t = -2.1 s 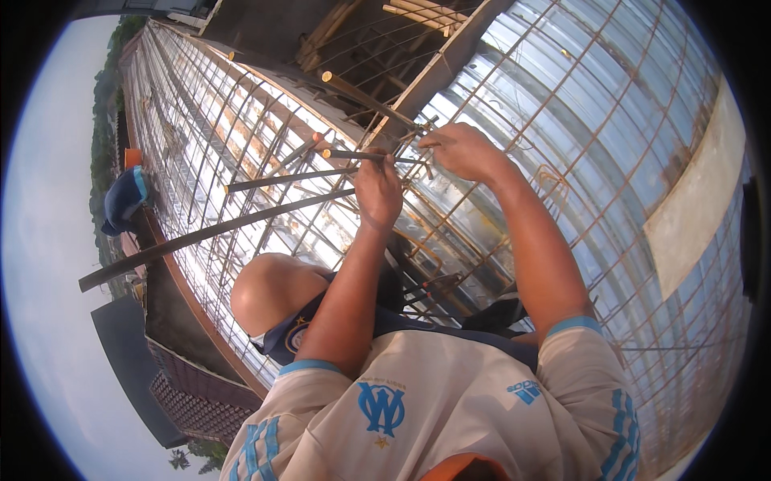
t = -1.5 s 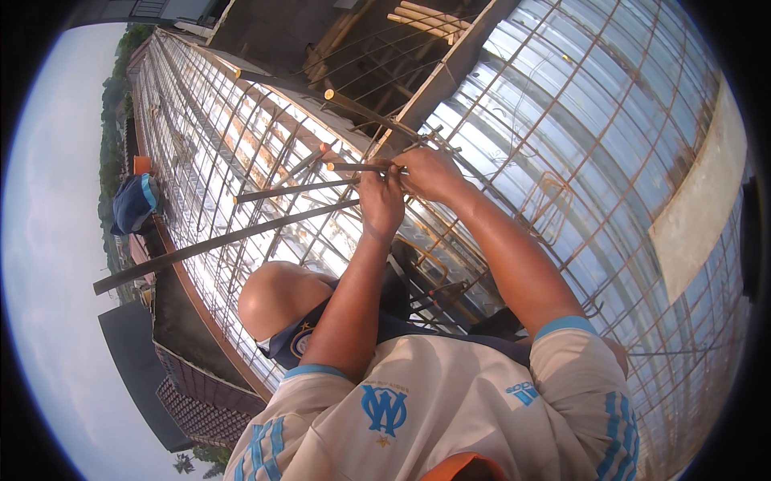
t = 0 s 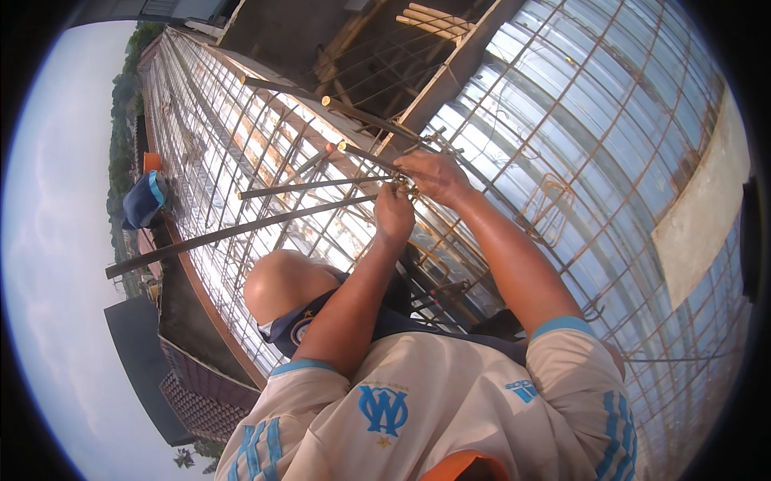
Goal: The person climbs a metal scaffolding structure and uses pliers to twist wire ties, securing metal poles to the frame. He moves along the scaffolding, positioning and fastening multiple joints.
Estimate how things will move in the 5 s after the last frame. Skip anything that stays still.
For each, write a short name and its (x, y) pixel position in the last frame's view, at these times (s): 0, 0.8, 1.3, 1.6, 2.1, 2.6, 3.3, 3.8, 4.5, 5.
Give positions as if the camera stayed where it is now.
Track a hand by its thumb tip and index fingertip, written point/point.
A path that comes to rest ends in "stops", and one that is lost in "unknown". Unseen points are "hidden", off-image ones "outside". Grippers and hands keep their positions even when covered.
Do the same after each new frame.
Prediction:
left hand: (399, 187)/(399, 189) (406, 191)/(408, 191) (422, 184)/(430, 190) (413, 192)/(413, 191) (396, 175)/(400, 169) (400, 176)/(400, 172) (401, 175)/(399, 170) (397, 174)/(397, 167) stops
right hand: (406, 171)/(402, 163) (408, 169)/(406, 168) (409, 179)/(406, 172) (410, 178)/(406, 170) (418, 173)/(420, 171) (412, 176)/(415, 174) (406, 179)/(398, 171) (402, 176)/(394, 168) (416, 192)/(412, 173) (413, 183)/(407, 177)

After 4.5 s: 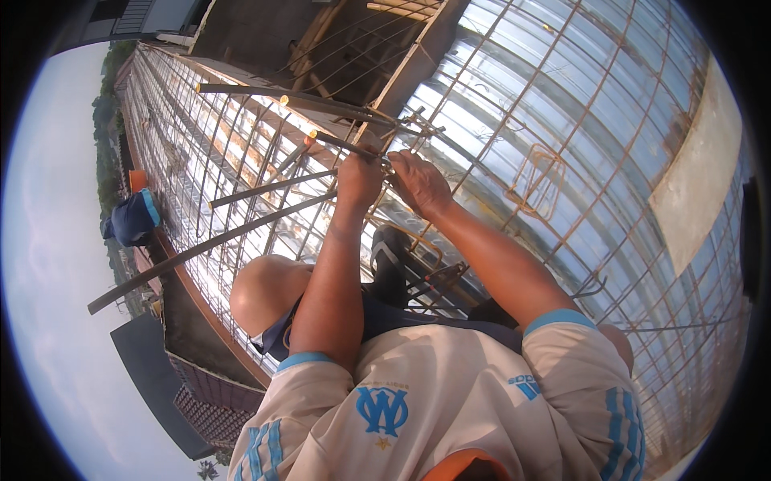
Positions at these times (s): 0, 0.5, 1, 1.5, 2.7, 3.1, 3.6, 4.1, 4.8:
short steel rebar rod: (343, 144) (341, 146) (353, 148) (378, 146) (393, 150) (397, 157) (399, 162) (397, 165) (373, 163)
left hand: (374, 159)/(375, 154) (371, 160)/(372, 153) (250, 238)/(259, 234) (319, 156)/(344, 139) (370, 157)/(387, 147) (386, 152)/(395, 163) (390, 165)/(397, 164) (390, 161)/(396, 165) (380, 171)/(390, 162)
right hand: (397, 176)/(391, 158) (393, 167)/(386, 162) (382, 163)/(391, 170) (390, 164)/(396, 167) (399, 164)/(403, 174) (398, 168)/(403, 170) (397, 167)/(402, 177) (403, 160)/(404, 171) (398, 167)/(398, 163)

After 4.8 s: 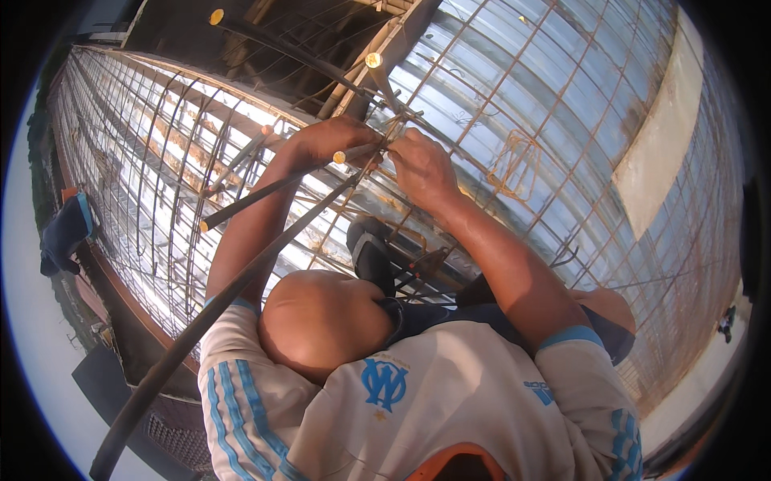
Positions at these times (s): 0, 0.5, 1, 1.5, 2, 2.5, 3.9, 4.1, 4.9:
pliers with orange-trimmed black handles: (419, 267) (419, 267) (415, 272) (414, 276) (495, 220) (474, 206) (430, 167) (436, 166) (429, 180)
short steel rebar rod: (360, 152) (335, 165) (323, 185) (333, 180) (356, 167) (354, 177) (365, 173) stops
left hand: (370, 160)/(379, 150) (373, 139)/(371, 159) (373, 144)/(369, 154) (374, 139)/(373, 157) (376, 146)/(380, 163) (368, 161)/(384, 151) (374, 151)/(381, 154) (376, 155)/(384, 155) (380, 149)/(387, 155)
right hand: (394, 156)/(394, 151) (442, 267)/(445, 264) (431, 267)/(433, 268) (425, 276)/(426, 272) (474, 204)/(470, 220) (480, 246)/(471, 209) (469, 197)/(436, 158) (474, 196)/(441, 158) (465, 213)/(448, 202)

